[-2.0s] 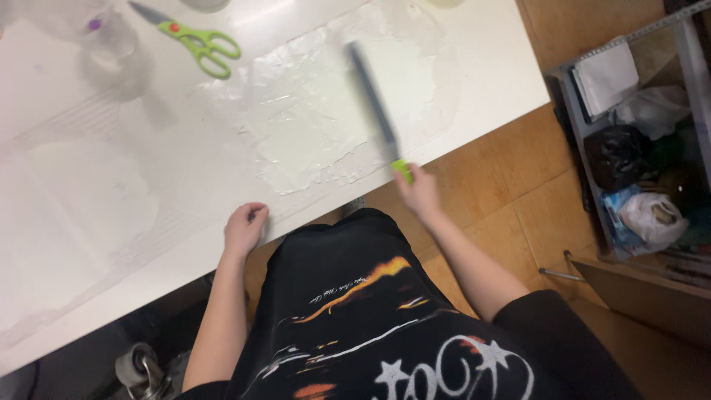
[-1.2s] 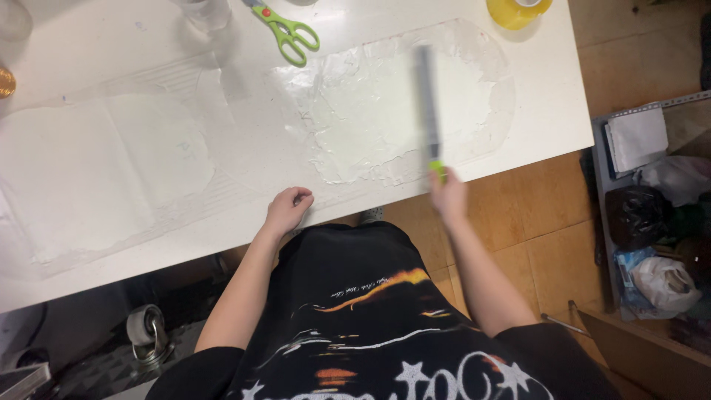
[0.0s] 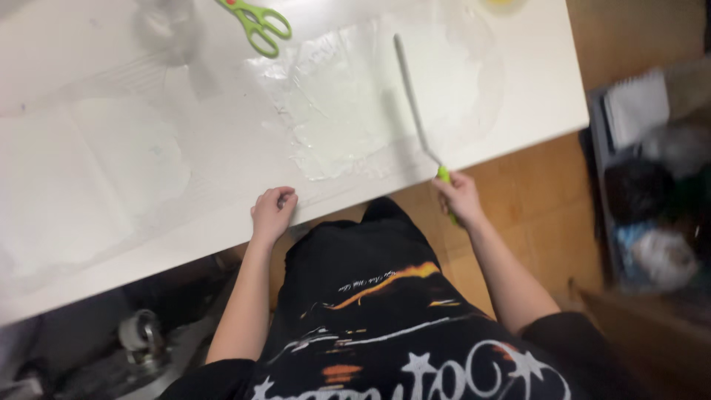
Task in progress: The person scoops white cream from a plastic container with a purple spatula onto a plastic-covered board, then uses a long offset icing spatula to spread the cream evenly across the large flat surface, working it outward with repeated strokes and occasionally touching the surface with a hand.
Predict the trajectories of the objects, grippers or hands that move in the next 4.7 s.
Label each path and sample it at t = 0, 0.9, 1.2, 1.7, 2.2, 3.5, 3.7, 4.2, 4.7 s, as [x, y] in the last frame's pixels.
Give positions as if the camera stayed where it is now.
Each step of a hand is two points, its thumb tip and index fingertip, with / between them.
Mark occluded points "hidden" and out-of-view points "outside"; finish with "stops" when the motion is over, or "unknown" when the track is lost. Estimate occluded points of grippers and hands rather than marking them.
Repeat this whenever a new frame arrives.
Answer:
offset icing spatula with green handle: [421, 131] [392, 140] [409, 145] [427, 140] [462, 141] [475, 138] [473, 145] [458, 147] [459, 143]
left hand: [294, 197]/[291, 193] [436, 157]/[429, 147] [432, 146]/[438, 136] [422, 142]/[439, 133] [401, 149]/[421, 134] [425, 169]/[399, 153] [421, 171]/[389, 152] [436, 145]/[416, 143] [374, 148]/[411, 132]
right hand: [435, 179]/[436, 185] [446, 147]/[455, 150] [464, 144]/[466, 144] [482, 135]/[495, 134] [514, 132]/[518, 128] [525, 147]/[524, 141] [527, 152]/[525, 145] [516, 161]/[512, 151] [514, 159]/[511, 151]

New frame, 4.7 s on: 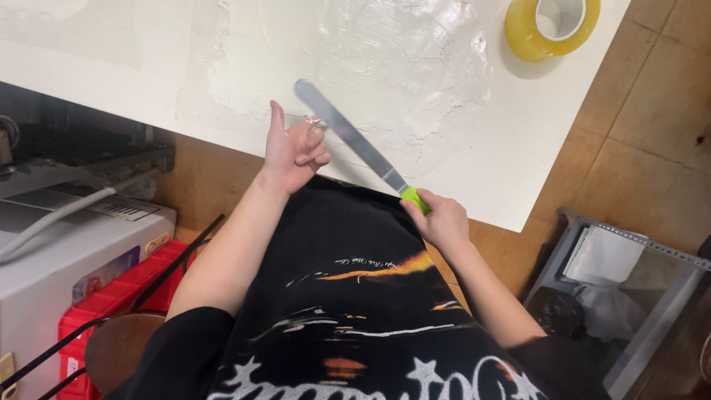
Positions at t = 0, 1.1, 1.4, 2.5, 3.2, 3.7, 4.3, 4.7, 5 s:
offset icing spatula with green handle: [371, 156] [398, 156] [390, 170] [321, 193] [289, 183] [265, 180] [293, 184] [329, 196] [345, 209]
left hand: [271, 100]/[328, 113] [308, 155]/[307, 120] [244, 132]/[237, 105] [208, 135]/[203, 82] [208, 137]/[204, 86] [206, 137]/[203, 87] [204, 136]/[201, 85] stops
right hand: [404, 203]/[413, 196] [426, 207]/[434, 202] [406, 225]/[409, 227] [300, 242]/[308, 245] [275, 237]/[287, 236] [256, 234]/[271, 233] [279, 236]/[291, 240] [303, 248]/[317, 253] [320, 253]/[330, 262]

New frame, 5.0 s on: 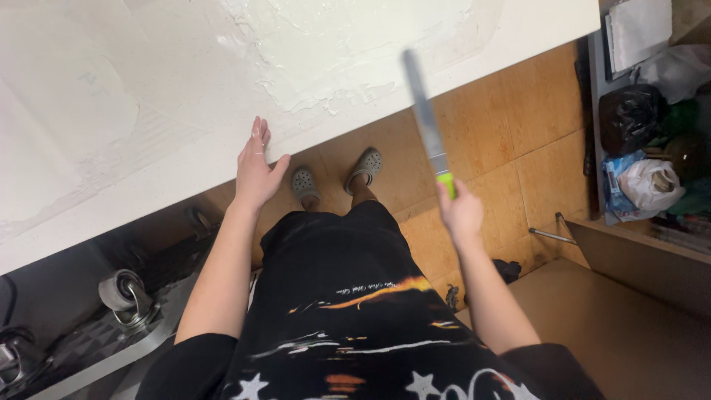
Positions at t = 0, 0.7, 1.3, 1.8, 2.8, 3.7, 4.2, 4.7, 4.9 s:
offset icing spatula with green handle: [430, 133] [454, 121] [456, 113] [394, 118] [429, 108] [497, 105] [488, 99] [377, 105] [337, 90]
right hand: [438, 183]/[449, 185] [453, 176]/[463, 178] [451, 163]/[459, 168] [408, 168]/[421, 165] [444, 164]/[452, 158] [502, 156]/[507, 160] [497, 153]/[503, 153] [415, 156]/[419, 152] [369, 149]/[374, 147]

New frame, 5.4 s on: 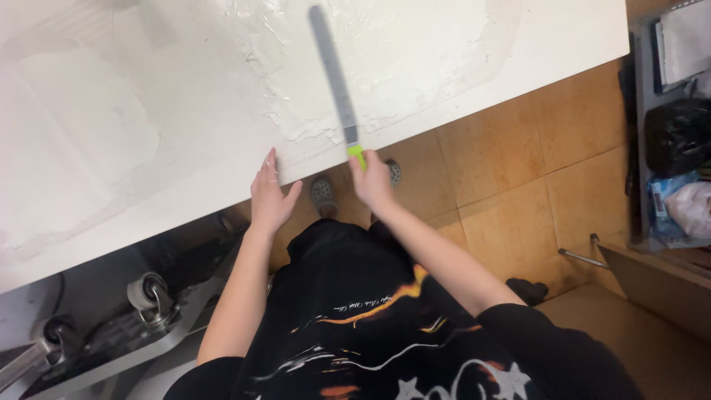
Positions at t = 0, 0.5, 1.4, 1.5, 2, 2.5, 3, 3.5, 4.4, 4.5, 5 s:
offset icing spatula with green handle: [342, 100] [458, 67] [493, 45] [492, 44] [488, 60] [488, 62] [470, 66] [464, 112] [341, 120] [325, 133] [496, 74]
right hand: [351, 157]/[359, 154] [452, 123]/[453, 128] [495, 110]/[495, 113] [494, 110]/[493, 113] [491, 120]/[490, 123] [496, 115]/[493, 121] [487, 120]/[485, 126] [485, 168]/[482, 173] [382, 176]/[388, 172] [362, 179]/[369, 175] [492, 130]/[499, 137]

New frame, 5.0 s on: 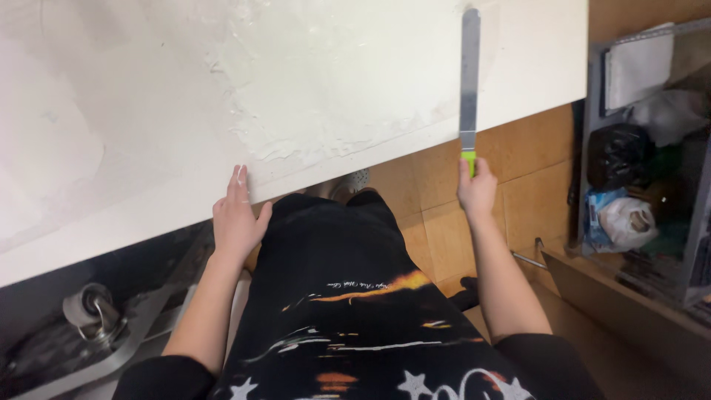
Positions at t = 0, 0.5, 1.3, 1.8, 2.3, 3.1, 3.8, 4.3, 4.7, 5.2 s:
offset icing spatula with green handle: [469, 102] [397, 87] [462, 59] [356, 58] [299, 121] [388, 60] [450, 36] [376, 55] [464, 21] [412, 50]
left hand: [268, 204]/[241, 166] [269, 203]/[241, 163] [268, 190]/[231, 165] [205, 154]/[188, 139] [214, 134]/[202, 101] [217, 120]/[204, 80] [215, 119]/[200, 80] stops
right hand: [462, 156]/[468, 163] [405, 145]/[414, 145] [475, 120]/[483, 120] [392, 126]/[394, 130] [337, 168]/[347, 165] [390, 124]/[397, 133] [443, 102]/[450, 114] [389, 120]/[402, 125] [457, 81]/[467, 91] [437, 112]/[410, 125]

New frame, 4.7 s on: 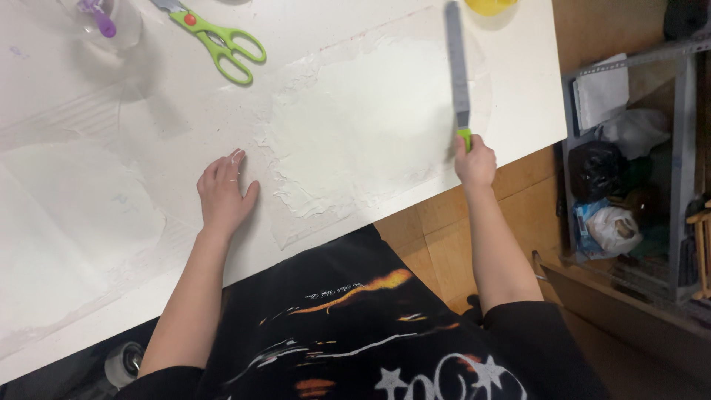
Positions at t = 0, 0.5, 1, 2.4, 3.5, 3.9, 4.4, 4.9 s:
offset icing spatula with green handle: [460, 87] [424, 120] [437, 76] [493, 111] [477, 98] [463, 103] [484, 121] [463, 124]
left hand: [255, 185]/[242, 153] [254, 183]/[239, 153] [417, 158]/[402, 128] [417, 60]/[419, 65] [416, 75]/[407, 51] [349, 132]/[333, 112] [251, 181]/[229, 172] [257, 192]/[233, 182]
right hand: [459, 135]/[467, 142] [449, 168]/[427, 180] [469, 135]/[449, 144] [550, 137]/[543, 130] [520, 129]/[515, 124] [503, 139]/[502, 131] [523, 163]/[524, 150] [489, 171]/[493, 160]

